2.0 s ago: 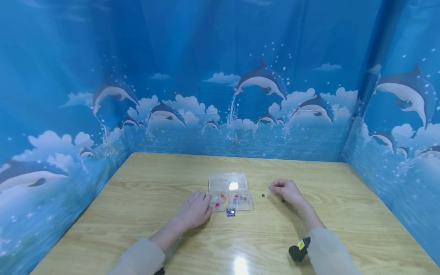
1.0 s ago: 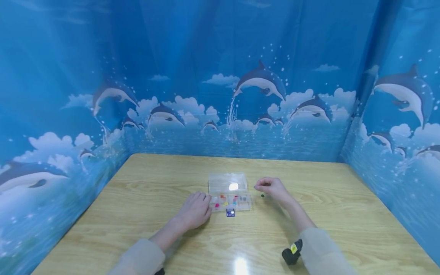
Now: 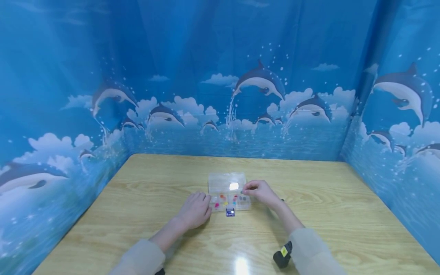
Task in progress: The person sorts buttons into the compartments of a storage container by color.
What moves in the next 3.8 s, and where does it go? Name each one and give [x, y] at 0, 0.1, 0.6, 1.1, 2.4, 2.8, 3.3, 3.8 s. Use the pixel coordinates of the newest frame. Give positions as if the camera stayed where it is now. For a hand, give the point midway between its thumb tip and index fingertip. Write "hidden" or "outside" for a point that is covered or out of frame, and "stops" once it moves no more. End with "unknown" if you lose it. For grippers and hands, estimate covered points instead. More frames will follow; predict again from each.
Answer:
light blue button: [241, 192] [241, 192] [238, 195] [235, 199] hidden hidden hidden hidden
right hand: [243, 192] [242, 193] [238, 195] [237, 196] [258, 185] [263, 185] [264, 189] [262, 193]

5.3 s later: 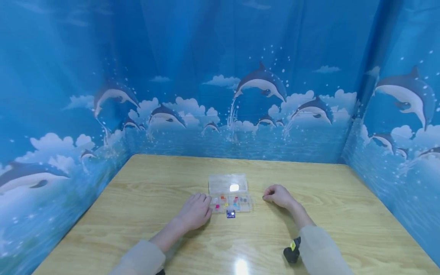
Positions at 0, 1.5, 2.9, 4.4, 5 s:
dark green button: [263, 198] [258, 190] [246, 207] stops
right hand: [264, 198] [258, 191] [251, 196] [279, 191] [283, 197]

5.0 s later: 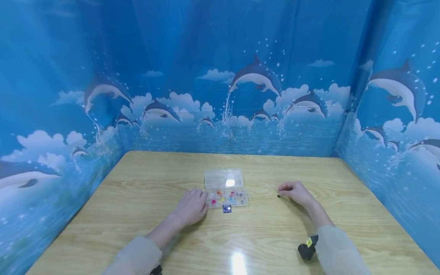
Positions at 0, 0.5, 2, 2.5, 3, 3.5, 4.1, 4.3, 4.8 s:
dark green button: [278, 196] [278, 196] [278, 191] [275, 187] [268, 186] [259, 186] [250, 187] [248, 189] hidden
right hand: [278, 191] [278, 194] [278, 190] [275, 187] [269, 185] [259, 185] [250, 187] [248, 188] unknown

